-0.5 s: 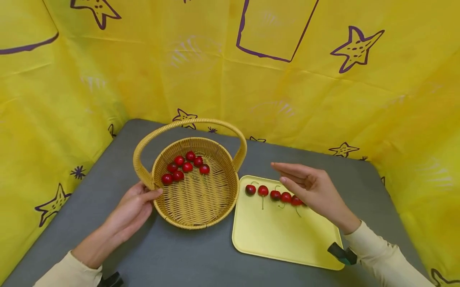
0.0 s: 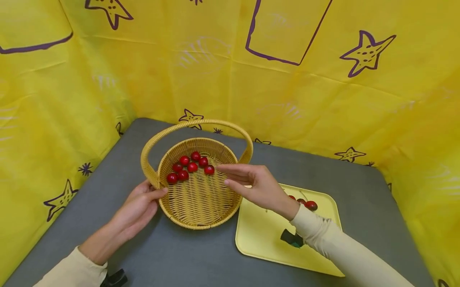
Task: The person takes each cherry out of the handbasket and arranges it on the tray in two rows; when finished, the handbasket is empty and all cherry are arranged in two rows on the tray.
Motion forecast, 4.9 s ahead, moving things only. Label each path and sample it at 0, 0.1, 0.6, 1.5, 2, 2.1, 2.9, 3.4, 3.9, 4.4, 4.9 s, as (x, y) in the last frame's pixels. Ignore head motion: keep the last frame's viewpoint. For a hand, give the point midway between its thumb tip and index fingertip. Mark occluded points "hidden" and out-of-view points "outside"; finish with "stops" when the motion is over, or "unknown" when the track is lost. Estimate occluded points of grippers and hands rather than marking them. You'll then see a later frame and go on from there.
red cherry: (183, 175) (183, 175) (183, 175) (183, 179) (183, 182) (184, 179) (293, 179) (331, 198) (328, 205) (324, 205) (323, 207)
right hand: (219, 177) (208, 177) (182, 172) (180, 180) (179, 183) (181, 180) (295, 182) (333, 201) (329, 208) (324, 208) (323, 209)

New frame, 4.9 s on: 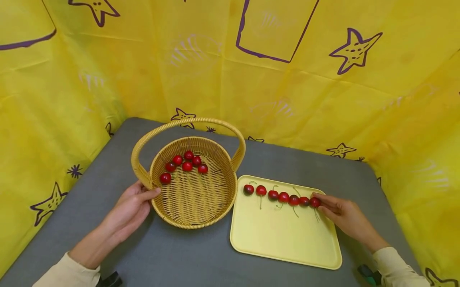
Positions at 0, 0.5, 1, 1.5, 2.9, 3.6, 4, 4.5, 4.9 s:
red cherry: (165, 178) (165, 178) (165, 178) (165, 178) (164, 190) (191, 183) (245, 181) (255, 205) (249, 216)
right hand: (315, 204) (311, 191) (231, 181) (179, 174) (158, 190) (186, 183) (243, 185) (253, 208) (247, 219)

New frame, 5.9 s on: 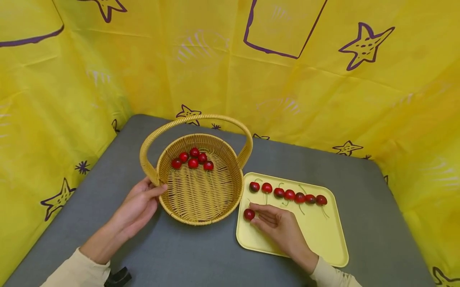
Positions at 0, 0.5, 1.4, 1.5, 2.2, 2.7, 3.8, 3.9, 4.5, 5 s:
red cherry: (208, 166) (208, 166) (208, 166) (208, 166) (207, 166) (203, 171) (255, 184) (263, 190) (265, 212) (264, 214)
right hand: (249, 217) (254, 199) (201, 166) (200, 165) (202, 164) (198, 170) (253, 186) (261, 193) (262, 216) (260, 217)

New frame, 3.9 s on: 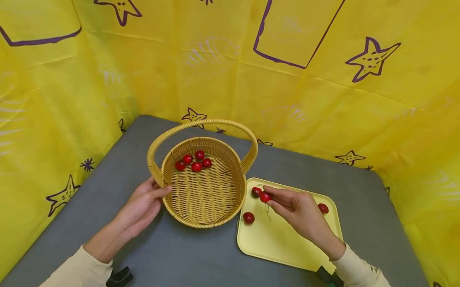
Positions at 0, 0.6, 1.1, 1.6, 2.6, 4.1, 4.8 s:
red cherry: (265, 196) (266, 218) stops
red cherry: (206, 163) (206, 163) (206, 163) (206, 163) (206, 163) (205, 166) (213, 176)
right hand: (263, 199) (263, 222) (262, 223) (262, 220) (207, 168) (200, 165) (210, 177)

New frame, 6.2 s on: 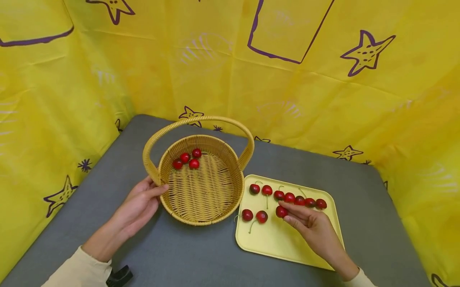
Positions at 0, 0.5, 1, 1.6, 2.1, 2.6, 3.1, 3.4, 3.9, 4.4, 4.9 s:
red cherry: (282, 211) (278, 219) (276, 220) stops
right hand: (280, 213) (276, 221) (274, 222) (275, 222) (269, 198) (214, 166) (191, 159) (191, 160) (190, 163) (189, 165) (189, 166)

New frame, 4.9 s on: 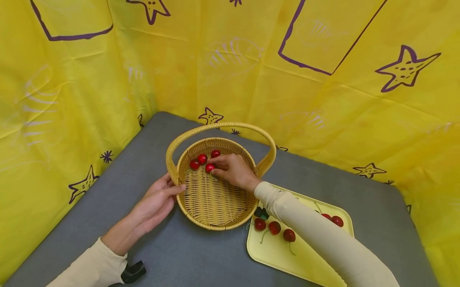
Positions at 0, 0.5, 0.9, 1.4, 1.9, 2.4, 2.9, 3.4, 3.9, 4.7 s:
red cherry: (210, 168) (219, 170) (274, 185) (310, 213) (309, 227) (306, 234) stops
right hand: (206, 168) (218, 171) (273, 187) (310, 215) (307, 230) (303, 236) (302, 237) (310, 228) (278, 198) (204, 155)

